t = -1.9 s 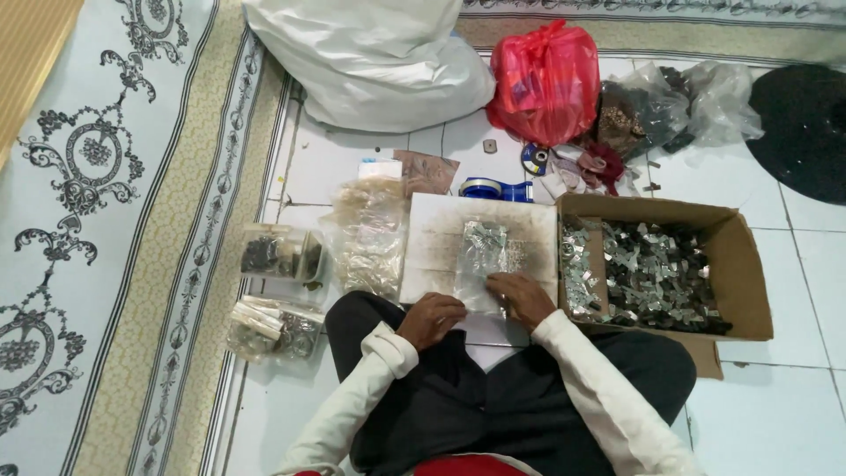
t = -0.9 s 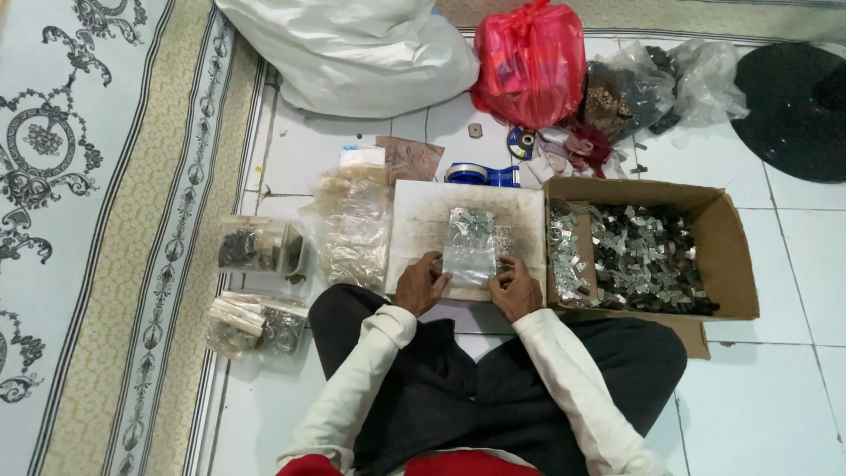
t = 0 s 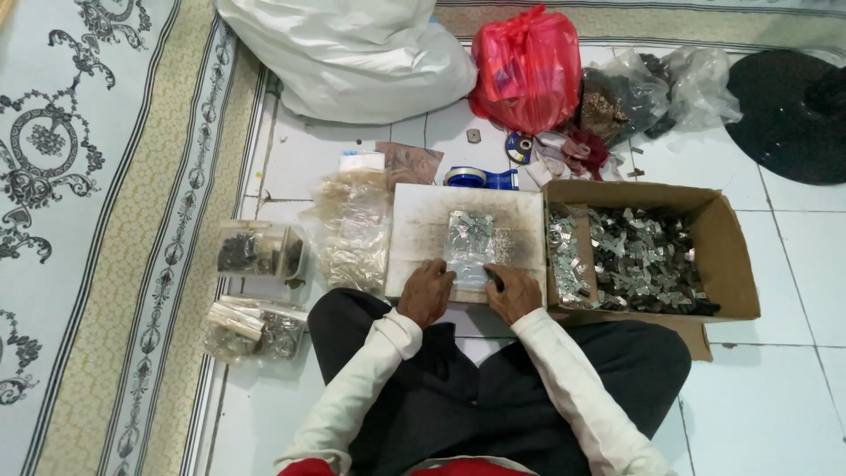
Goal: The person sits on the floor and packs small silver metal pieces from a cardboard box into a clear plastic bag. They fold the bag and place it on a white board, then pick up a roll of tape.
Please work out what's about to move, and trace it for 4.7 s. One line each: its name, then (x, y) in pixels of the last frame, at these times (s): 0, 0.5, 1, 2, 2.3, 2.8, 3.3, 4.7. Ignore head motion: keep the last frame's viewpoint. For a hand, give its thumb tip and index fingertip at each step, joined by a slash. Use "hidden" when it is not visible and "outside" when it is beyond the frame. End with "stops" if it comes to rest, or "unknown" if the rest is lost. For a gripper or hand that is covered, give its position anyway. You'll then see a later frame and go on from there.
right hand: (490, 283)/(486, 267) (476, 294)/(484, 268) (475, 280)/(479, 280) (483, 272)/(485, 266) (482, 277)/(477, 273) (475, 278)/(479, 274) (479, 275)/(481, 270) (479, 269)/(477, 260)

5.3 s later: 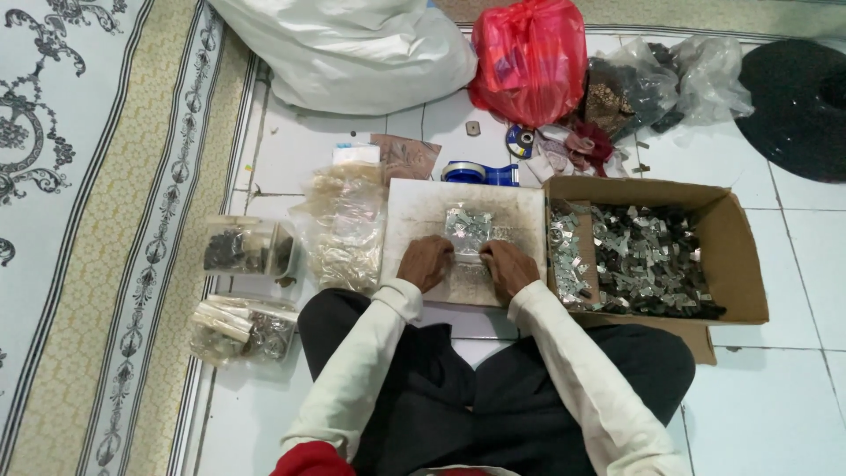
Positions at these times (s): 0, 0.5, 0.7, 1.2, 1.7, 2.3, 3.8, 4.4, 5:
left hand: (446, 258)/(451, 250) (450, 252)/(455, 252) (455, 264)/(455, 257) (452, 255)/(456, 244) (453, 246)/(452, 239) (482, 268)/(475, 242) stops
right hand: (480, 257)/(482, 254) (482, 258)/(478, 257) (476, 269)/(480, 255) (480, 249)/(482, 248) (483, 246)/(492, 239) (491, 244)/(489, 235) (505, 167)/(511, 171) (522, 173)/(537, 175) (511, 172)/(529, 158)

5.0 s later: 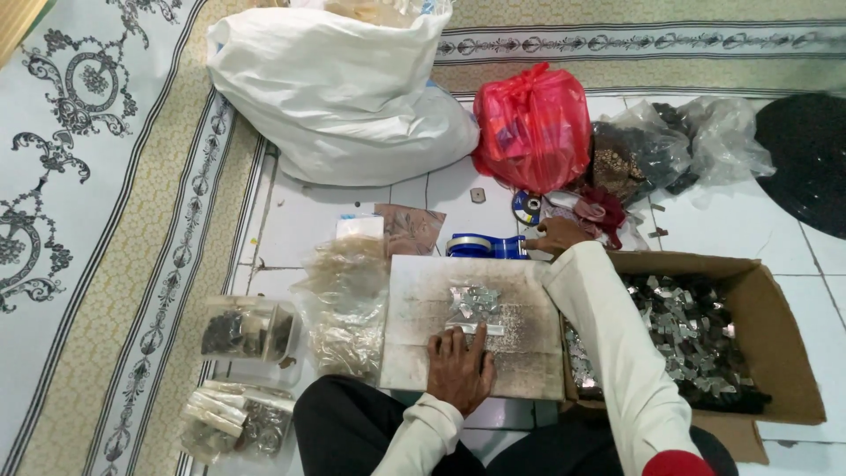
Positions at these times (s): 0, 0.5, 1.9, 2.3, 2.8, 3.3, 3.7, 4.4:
left hand: (491, 355)/(481, 323) (490, 356)/(481, 324) (489, 359)/(477, 354) (490, 358)/(479, 349) (492, 359)/(479, 356) (491, 357)/(476, 360) (490, 358)/(485, 332) (475, 321)/(471, 294)
right hand: (519, 244)/(538, 227) (530, 245)/(526, 229) (486, 322)/(444, 290) (481, 327)/(441, 285) (483, 321)/(455, 289) (478, 314)/(459, 276) (491, 300)/(483, 273) (517, 343)/(523, 328)

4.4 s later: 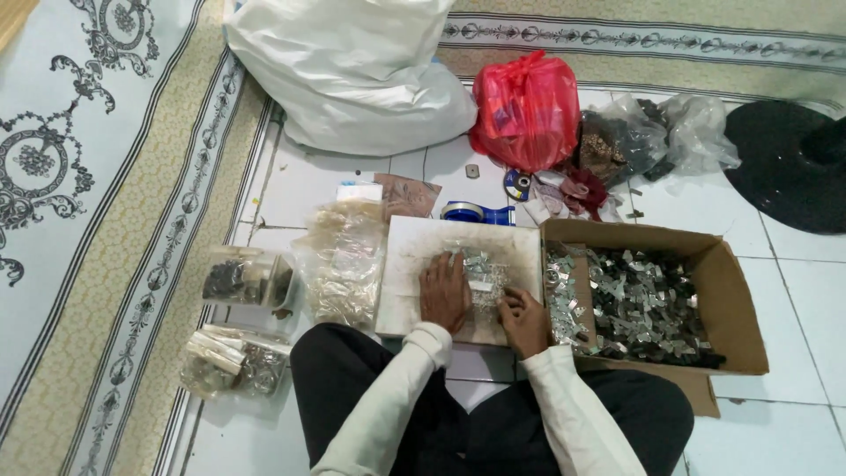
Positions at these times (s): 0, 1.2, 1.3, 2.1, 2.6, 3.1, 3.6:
small clear plastic bag of silver metal pieces: (476, 270) (459, 316) (456, 323) (282, 357) (266, 359) (258, 370) (258, 370)
left hand: (463, 279)/(461, 253) (462, 313)/(456, 306) (446, 323)/(444, 312) (242, 385)/(235, 380) (237, 388)/(207, 393) (264, 389)/(257, 379) (416, 360)/(407, 336)
right hand: (500, 301)/(506, 289) (475, 318)/(484, 311) (471, 326)/(474, 313) (283, 350)/(281, 342) (258, 348)/(254, 333) (299, 362)/(288, 356) (493, 367)/(497, 352)

